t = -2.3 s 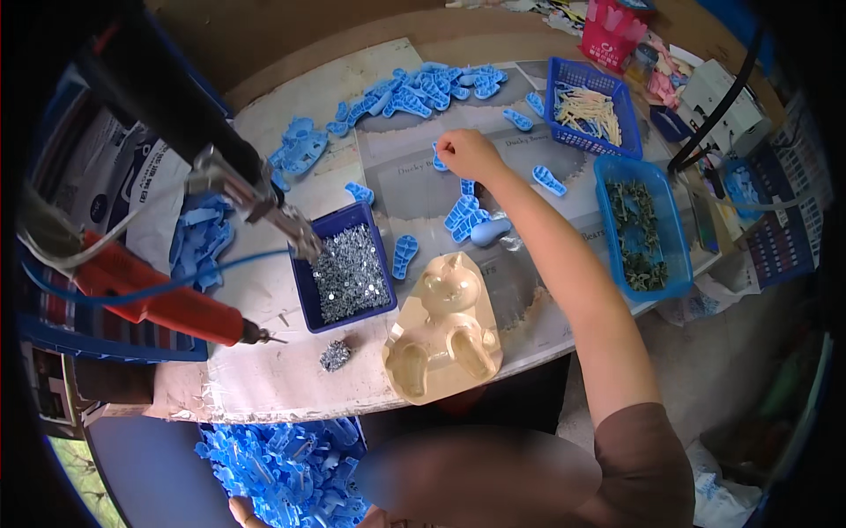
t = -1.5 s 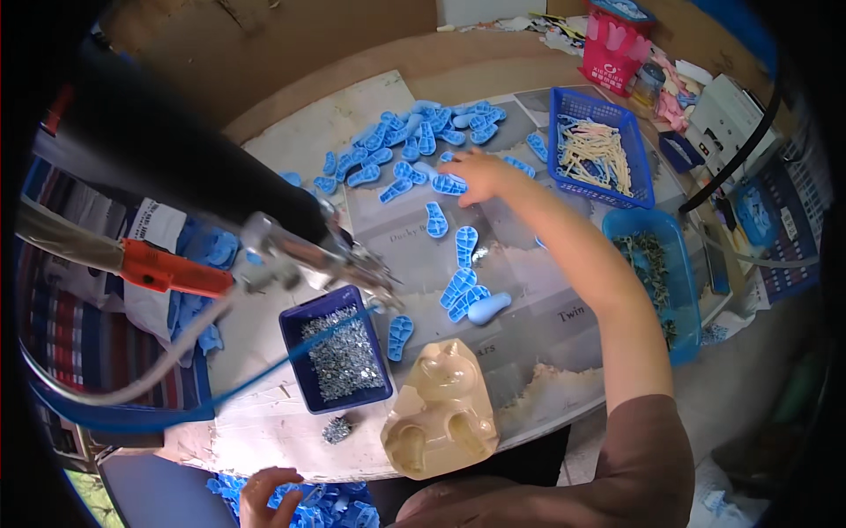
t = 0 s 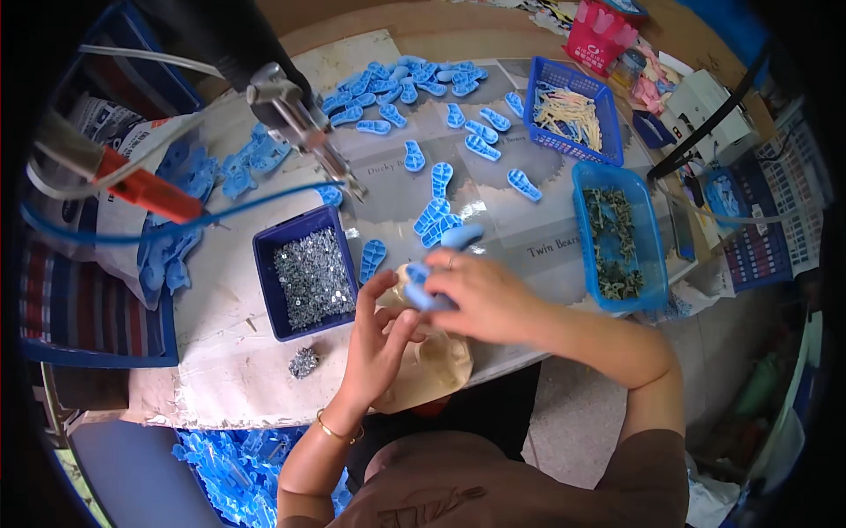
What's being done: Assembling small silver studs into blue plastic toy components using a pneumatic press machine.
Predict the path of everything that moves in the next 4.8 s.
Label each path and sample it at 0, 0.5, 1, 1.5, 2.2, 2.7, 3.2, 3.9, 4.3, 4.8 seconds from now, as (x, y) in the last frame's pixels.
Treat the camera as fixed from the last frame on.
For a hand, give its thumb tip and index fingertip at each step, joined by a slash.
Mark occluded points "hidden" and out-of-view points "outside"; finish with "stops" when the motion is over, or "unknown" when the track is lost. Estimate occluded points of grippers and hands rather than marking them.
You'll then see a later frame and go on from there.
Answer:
blue plastic toy body shell: hidden hidden hidden (184, 260) (344, 392) (411, 333) (411, 330) (413, 338) (408, 335) (412, 330)
blue ribbed toy leg: (415, 277) (382, 387) (376, 396) stops
blue ribbed toy leg: (426, 298) (436, 340) (443, 361) (446, 360) (445, 371) stops
left hand: (411, 315)/(395, 280) (387, 373)/(396, 353) (341, 362)/(336, 351) (205, 278)/(194, 270) (287, 401)/(289, 404) (393, 391)/(358, 333) (391, 394)/(366, 338) (388, 394)/(391, 374) (405, 393)/(414, 381) (429, 380)/(440, 372)
right hand: (430, 320)/(434, 292) (436, 341)/(420, 321) (445, 347)/(435, 334) (445, 335)/(439, 329) (372, 427)/(347, 387) (415, 377)/(400, 366) (428, 375)/(399, 361) (581, 134)/(576, 129) (568, 141)/(567, 135) (580, 119)/(577, 118)

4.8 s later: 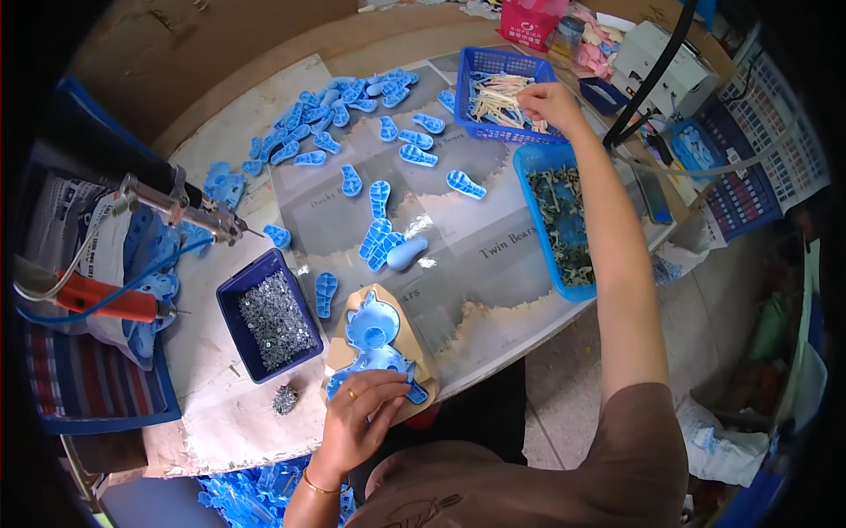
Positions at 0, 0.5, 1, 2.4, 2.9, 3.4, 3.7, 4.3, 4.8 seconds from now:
orange electric screwdriver: (106, 298) (106, 298) (106, 298) (106, 298) (106, 298) (106, 298) (106, 298) (139, 338) (200, 280)
blue plastic toy body shell: (373, 354) (363, 358) (363, 358) (363, 358) (371, 367) (367, 370) (359, 371) (338, 391) (338, 391)
cream plastic link rod: (520, 100) (433, 354) (423, 369) hidden (364, 378) (377, 383) (372, 376) stops
small metal spring: hidden hidden (576, 236) (391, 377) (389, 364) (396, 373) (390, 369) stops
left hand: (395, 401)/(403, 391) (428, 363)/(438, 348) (414, 373)/(427, 366) (400, 388)/(397, 377) (363, 388)/(342, 366) (363, 387)/(352, 384) (363, 381)/(357, 380) (296, 327)/(286, 328) (305, 336)/(301, 330)
right hand: (516, 99)/(515, 99) (458, 361)/(442, 354) (580, 237)/(582, 232) (399, 385)/(396, 368) (390, 359)/(391, 345) (397, 366)/(393, 356) (382, 359)/(378, 352) (148, 361)/(116, 330) (218, 334)/(199, 295)

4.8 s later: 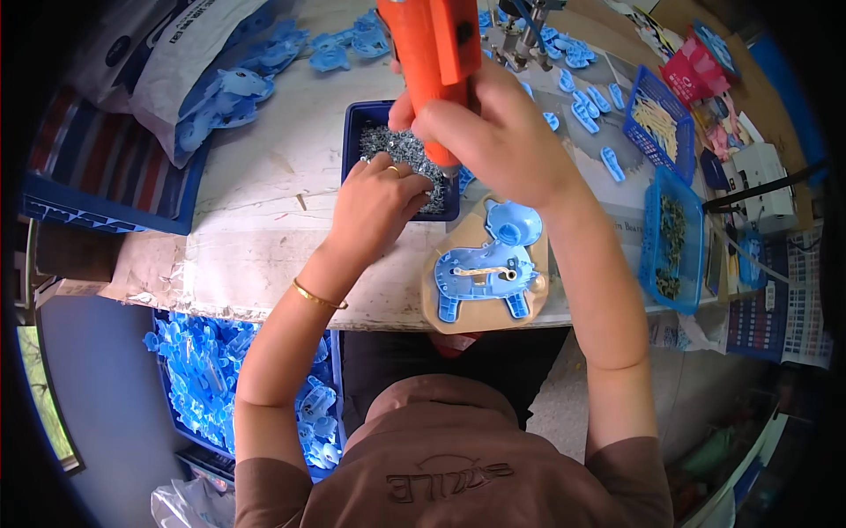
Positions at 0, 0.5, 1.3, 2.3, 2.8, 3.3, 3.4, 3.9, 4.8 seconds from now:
orange electric screwdriver: (434, 59) (460, 94) (489, 165) (425, 121) stops
black pneumatic driver with blue hose: (526, 24) (526, 24) (526, 24) (526, 24) (605, 182) (663, 150) (684, 88) (521, 14) (521, 14)
blue plastic toy body shell: (489, 261) (489, 261) (466, 280) (507, 259) (500, 251) (521, 266) (518, 316) hidden hidden
blue ribbed toy leg: (517, 305) (517, 305) (517, 305) (517, 305) (517, 305) (530, 313) (534, 369) hidden hidden
blue ribbed toy leg: (612, 164) (612, 164) (612, 164) (612, 164) (612, 164) (612, 164) (612, 164) (612, 164) (485, 316)
cream plastic link rod: (484, 271) (484, 271) (484, 271) (484, 271) (504, 275) (525, 279) (525, 335) hidden hidden
left hand: (423, 199)/(424, 191) (455, 240)/(447, 228) (455, 300)/(441, 252) (483, 310)/(487, 277) (491, 300)/(493, 284) (501, 313)/(511, 295) (502, 360)/(509, 343) (159, 400)/(159, 404) (473, 343)/(508, 305)
right hand: (417, 122)/(405, 74) (401, 178)/(401, 123) (431, 234)/(432, 198) unknown

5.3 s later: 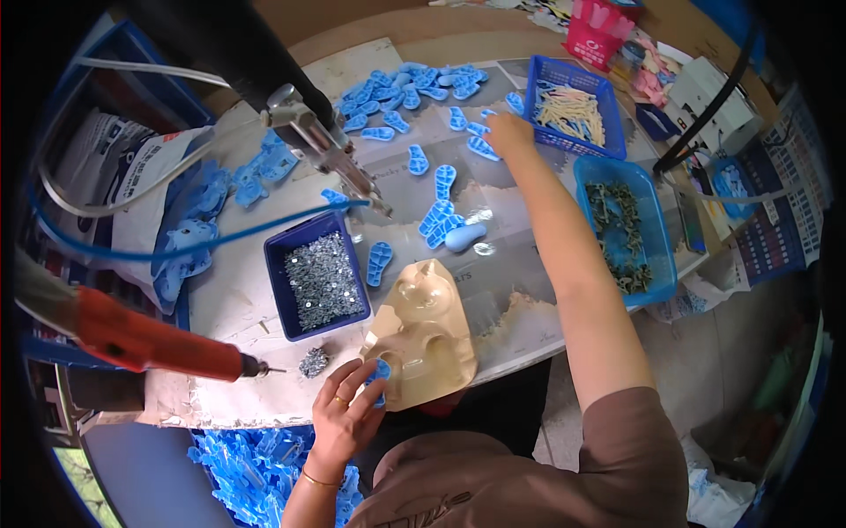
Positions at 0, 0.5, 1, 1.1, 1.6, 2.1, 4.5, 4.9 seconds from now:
blue plastic toy body shell: hidden hidden hidden hidden (190, 295) (264, 353) (409, 334) (419, 330)
blue plastic toy body shell: hidden hidden hidden hidden (191, 258) (190, 321) stops
blue ribbed toy leg: (478, 129) (435, 284) (448, 364) (451, 371) stops
left hand: (376, 404)/(382, 381) (397, 403)/(393, 376) (235, 307)/(225, 294) (217, 287)/(201, 270) (172, 314)/(185, 313) (242, 383)/(261, 369) (378, 383)/(380, 375) (406, 379)/(411, 372)
right hand: (488, 129)/(492, 128) (434, 274)/(434, 258) (436, 353)/(424, 332) (403, 373)/(396, 359) (361, 366)/(356, 358) (336, 377)/(310, 344) (529, 195)/(525, 188) (607, 150)/(602, 149)

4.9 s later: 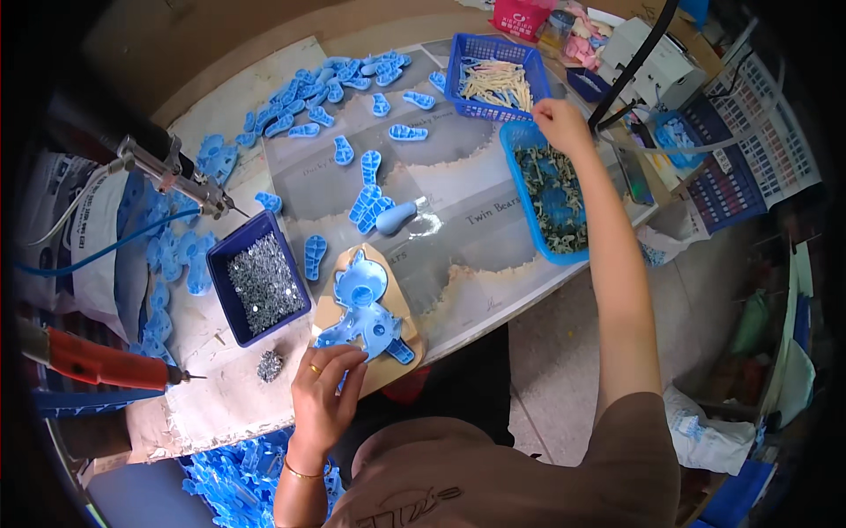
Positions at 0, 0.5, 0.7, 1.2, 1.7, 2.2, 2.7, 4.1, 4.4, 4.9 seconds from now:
pink plastic link rod: hidden hidden hidden (517, 91) (408, 287) (380, 314) (390, 305) hidden (355, 339) (358, 341)
small metal spring: hidden hidden hidden hidden hidden (551, 179) (487, 218) (362, 327) (372, 325) (376, 333)
left hand: (358, 368)/(360, 360) (361, 369)/(364, 360) (369, 365)/(372, 355) (389, 363)/(392, 350) (382, 279)/(409, 270) (362, 294)/(389, 295) (379, 305)/(402, 309) (372, 343)/(362, 331) (355, 356)/(328, 325) (351, 351)/(336, 339)
right hand: (537, 114)/(532, 115) (499, 114)/(501, 110) (502, 111)/(507, 110) (508, 86)/(512, 87) (425, 313)/(411, 298) (556, 181)/(557, 174) (493, 220)/(488, 215) (370, 333)/(363, 317) (379, 324)/(374, 309) (384, 328)/(378, 320)

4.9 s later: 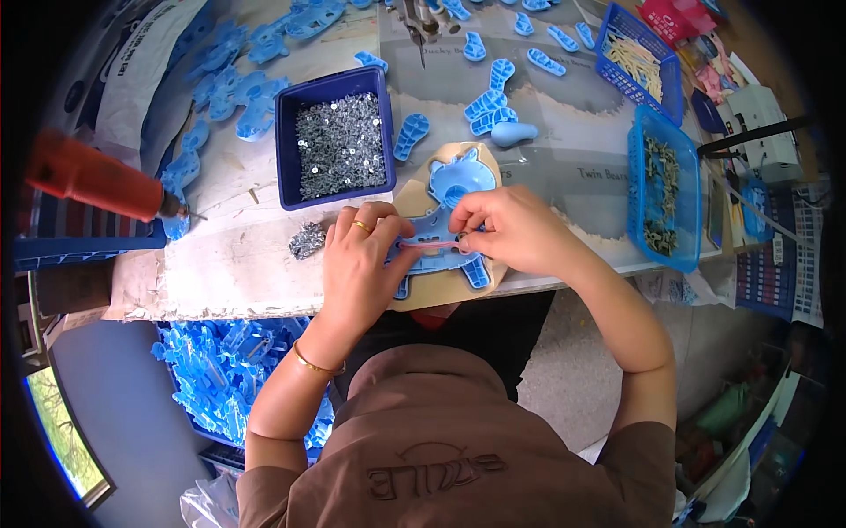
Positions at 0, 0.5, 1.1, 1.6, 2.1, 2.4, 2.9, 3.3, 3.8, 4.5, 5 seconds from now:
orange electric screwdriver: (95, 178) (95, 178) (244, 18) (307, 26) (336, 55) (355, 70) (384, 119) (372, 128) (97, 130) stops
black pneumatic driver with blue hose: (420, 16) (420, 16) (420, 16) (420, 16) (420, 16) (420, 16) (420, 16) (420, 16) (420, 16) (540, 94) (513, 72)
blue plastic toy body shell: (440, 227) (436, 258) (431, 233) (431, 233) (431, 233) (427, 245) (419, 253) (416, 251) (445, 225) (447, 213) (438, 219)
pink plastic link rod: (431, 244) (435, 242) (439, 240) (439, 240) (439, 240) (449, 238) stops
left hand: (416, 252)/(407, 233) (415, 249)/(406, 239) (350, 172)/(344, 157) (365, 177)/(359, 168) (396, 218)/(384, 202) (403, 233)/(380, 211) (421, 268)/(389, 221) (422, 266)/(390, 209) (421, 284)/(410, 245) (445, 272)/(453, 247) (445, 272)/(451, 257)
right hand: (465, 241)/(460, 229) (408, 224)/(404, 207) (196, 59)/outside (273, 112)/(276, 57) (302, 160)/(287, 109) (313, 177)/(305, 129) (351, 210)/(344, 167) (344, 207)/(339, 178) unknown

